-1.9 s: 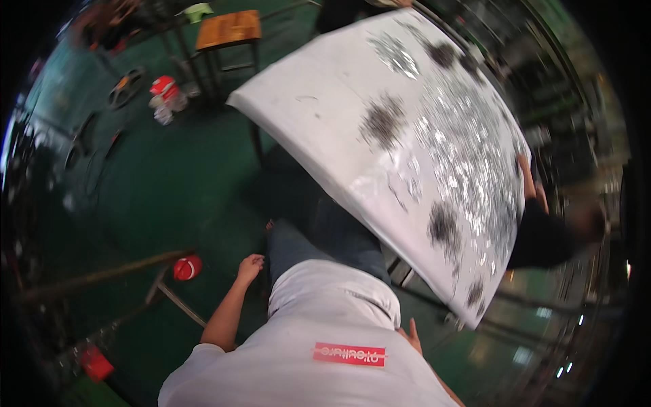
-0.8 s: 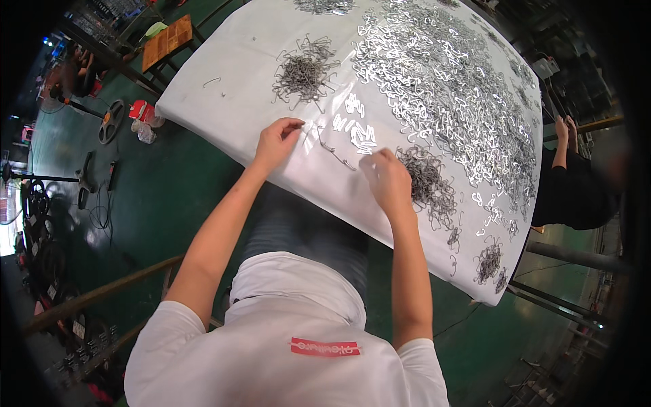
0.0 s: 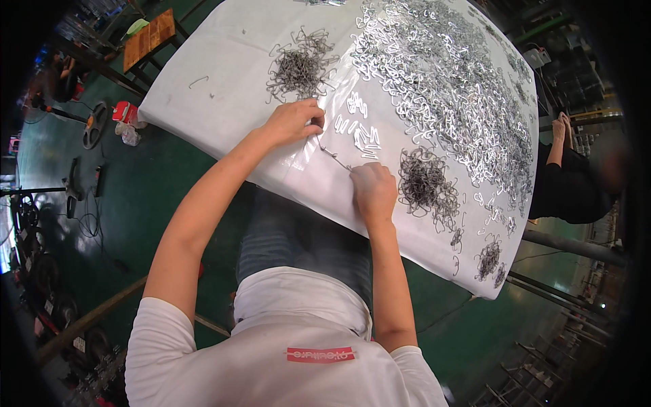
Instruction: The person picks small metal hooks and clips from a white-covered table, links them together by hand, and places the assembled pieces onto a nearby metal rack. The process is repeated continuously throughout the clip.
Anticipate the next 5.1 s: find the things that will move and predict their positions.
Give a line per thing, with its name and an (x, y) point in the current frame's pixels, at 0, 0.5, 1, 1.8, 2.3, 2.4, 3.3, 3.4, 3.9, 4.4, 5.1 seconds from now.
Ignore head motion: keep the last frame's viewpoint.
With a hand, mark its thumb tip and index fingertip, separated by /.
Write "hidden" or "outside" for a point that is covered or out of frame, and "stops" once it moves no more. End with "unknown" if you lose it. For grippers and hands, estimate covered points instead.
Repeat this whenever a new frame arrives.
chain of linked metal hooks and clips: (332, 155) (363, 143) (385, 128) (435, 180) (376, 141) (367, 132) (248, 80) (240, 81) (250, 104) (331, 126) (416, 130)
left hand: (318, 130)/(317, 124) (350, 115)/(359, 100) (379, 113)/(381, 94) (368, 137)/(369, 132) (376, 115)/(374, 107) (368, 107)/(367, 100) (282, 76)/(282, 70) (278, 73)/(276, 66) (288, 92)/(286, 86) (332, 123)/(333, 110) (343, 123)/(340, 119)
right hand: (356, 175)/(356, 172) (366, 161)/(372, 155) (374, 129)/(382, 126) (429, 182)/(434, 180) (375, 139)/(380, 134) (367, 133)/(373, 128) (329, 100)/(334, 98) (332, 108)/(340, 106) (332, 91)/(329, 95) (353, 111)/(348, 112) (429, 109)/(423, 107)

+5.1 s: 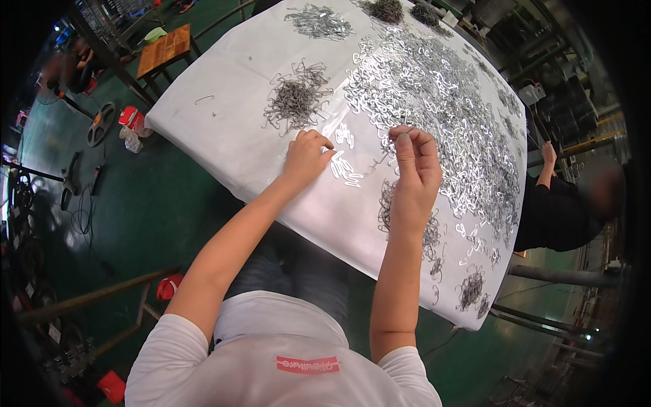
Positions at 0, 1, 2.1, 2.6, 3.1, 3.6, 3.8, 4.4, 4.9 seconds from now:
chain of linked metal hooks and clips: (387, 153) (325, 146) (210, 100) (203, 223) (245, 242) (253, 253) (254, 253) (266, 253) (284, 258)
dark wire hook: hidden hidden hidden hidden hidden hidden (262, 140) (306, 208) hidden
left hand: (331, 152)/(329, 148) (313, 100)/(315, 92) (216, 100)/(219, 92) (222, 221)/(215, 210) (258, 244)/(252, 236) (266, 253)/(263, 245) (269, 253)/(266, 247) (281, 252)/(279, 245) (290, 257)/(289, 252)
right hand: (403, 136)/(398, 135) (330, 135)/(333, 134) (300, 108)/(311, 95) (286, 72)/(289, 66) (268, 152)/(265, 132) (233, 137)/(242, 132) (263, 141)/(271, 138) (303, 215)/(303, 211) (301, 258)/(305, 255)

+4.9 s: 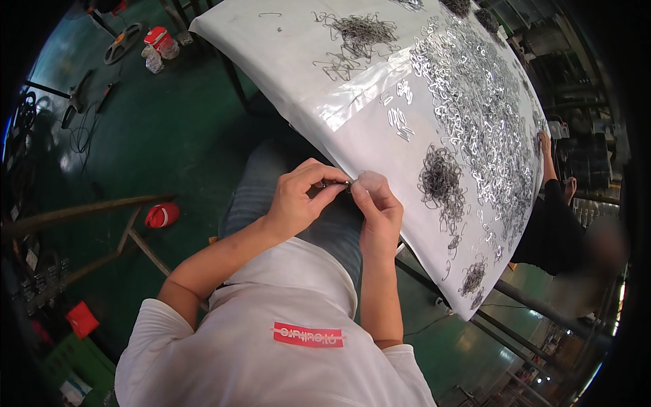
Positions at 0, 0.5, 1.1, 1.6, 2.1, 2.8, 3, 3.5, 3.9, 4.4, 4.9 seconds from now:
chain of linked metal hooks and clips: (334, 184) (344, 188) (353, 197) (341, 174) (337, 161) (316, 163) (316, 164) (349, 172) (363, 180) (368, 190) (355, 178)
dark wire hook: hidden hidden hidden hidden hidden (332, 67) (348, 86) hidden hidden hidden hidden
flat silver clip: hidden hidden hidden (352, 127) (344, 149) hidden hidden hidden hidden hidden hidden
left hand: (340, 186)/(343, 178) (341, 159)/(348, 144) (400, 133)/(398, 127) (352, 133)/(351, 128) (334, 155)/(340, 147) (335, 166)/(339, 157) (334, 169)/(338, 159) (349, 176)/(358, 165) (357, 164)/(367, 144) (393, 130)/(394, 128) (370, 151)/(372, 146)
right hand: (353, 189)/(357, 186) (356, 195)/(363, 195) (350, 201)/(356, 201) (339, 178)/(344, 177) (332, 168)/(340, 165) (331, 70)/(334, 66) (349, 93)/(351, 91) (372, 173)/(373, 172) (376, 181)/(384, 180) (372, 193)/(378, 193) (359, 179)/(365, 179)

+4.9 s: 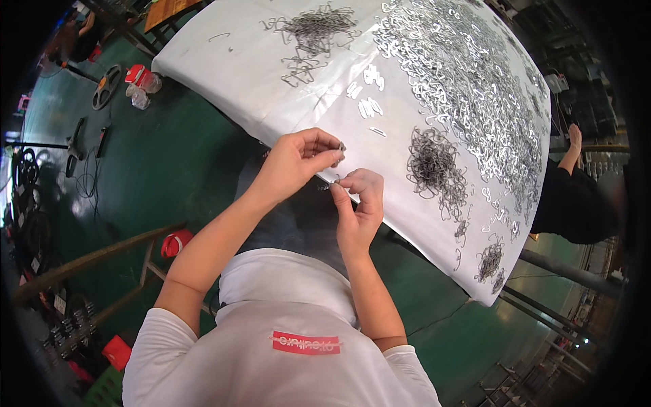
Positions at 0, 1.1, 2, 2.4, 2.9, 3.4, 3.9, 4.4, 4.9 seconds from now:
chain of linked metal hooks and clips: (328, 186) (278, 168) (326, 175) (340, 190) (337, 193) (319, 174) (287, 175) (293, 178) (326, 178)
dark wire hook: hidden hidden hidden hidden hidden hidden (324, 67) (332, 127) hidden
flat silver clip: hidden hidden (371, 129) (380, 133) (360, 141) (319, 163) hidden hidden hidden
left hand: (337, 155)/(341, 148) (297, 165)/(296, 157) (329, 179)/(334, 161) (374, 138)/(376, 133) (353, 147)/(356, 141) (315, 173)/(318, 162) (303, 177)/(304, 168) (302, 180)/(303, 171) (320, 186)/(323, 176)
right hand: (333, 187)/(339, 186) (309, 80)/(313, 82) (345, 171)/(347, 169) (351, 190)/(354, 187) (345, 194)/(349, 192) (322, 183)/(325, 178) (326, 69)/(330, 66) (333, 139)/(330, 141) (340, 177)/(341, 176)

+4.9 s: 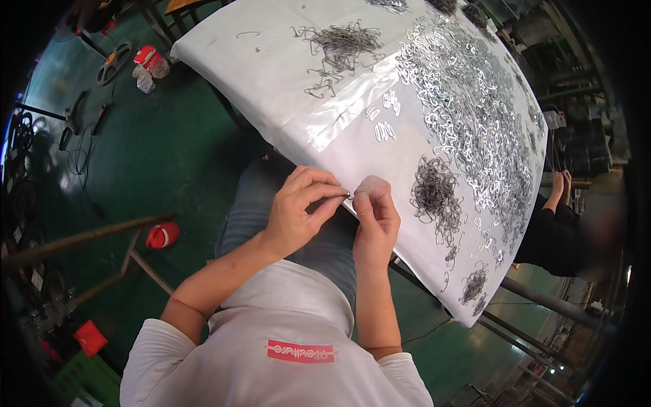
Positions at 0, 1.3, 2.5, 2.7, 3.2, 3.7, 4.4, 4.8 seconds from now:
chain of linked metal hooks and clips: (343, 195) (335, 220) (309, 194) (308, 193) (306, 194) (337, 200) (356, 216) (341, 214)
dark wire hook: hidden hidden hidden (342, 90) (351, 119) hidden hidden hidden
left hand: (335, 202)/(341, 192) (390, 139)/(391, 137) (320, 199)/(324, 188) (322, 197)/(325, 188) (319, 197)/(322, 188) (337, 205)/(345, 193) (388, 136)/(389, 131) (361, 170)/(361, 164)
right hand: (356, 196)/(358, 195) (340, 221)/(343, 219) (352, 151)/(352, 145) (341, 93)/(345, 94) (354, 124)/(355, 124) (358, 203)/(360, 198) (359, 223)/(364, 223) (347, 218)/(351, 215)

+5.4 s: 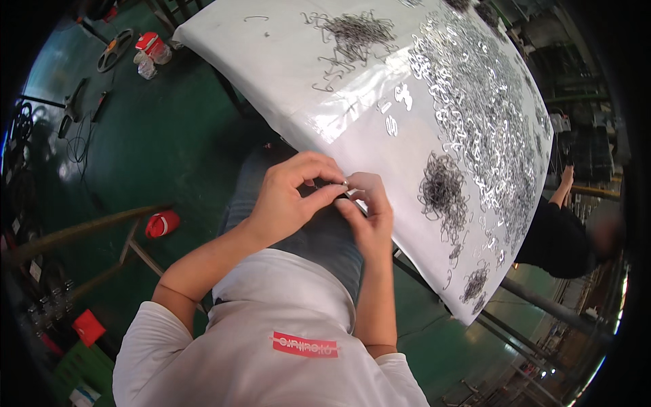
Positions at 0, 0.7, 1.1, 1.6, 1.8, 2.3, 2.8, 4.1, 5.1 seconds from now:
chain of linked metal hooks and clips: (336, 190) (319, 190) (346, 196) (361, 196) (360, 202) (360, 207) (342, 194) (312, 190) (342, 199)
left hand: (337, 188)/(339, 179) (332, 193)/(336, 185) (343, 199)/(350, 190) (353, 170)/(363, 152) (376, 131)/(383, 123) (372, 130)/(375, 123) (357, 170)/(357, 165) (329, 193)/(331, 184) (342, 204)/(349, 192)
right hand: (342, 193)/(346, 183) (355, 119)/(351, 123) (365, 199)/(364, 196) (372, 202)/(376, 200) (370, 208)/(374, 206) (366, 211)/(370, 209) (351, 199)/(354, 196) (346, 67)/(350, 66) (362, 197)/(364, 198)

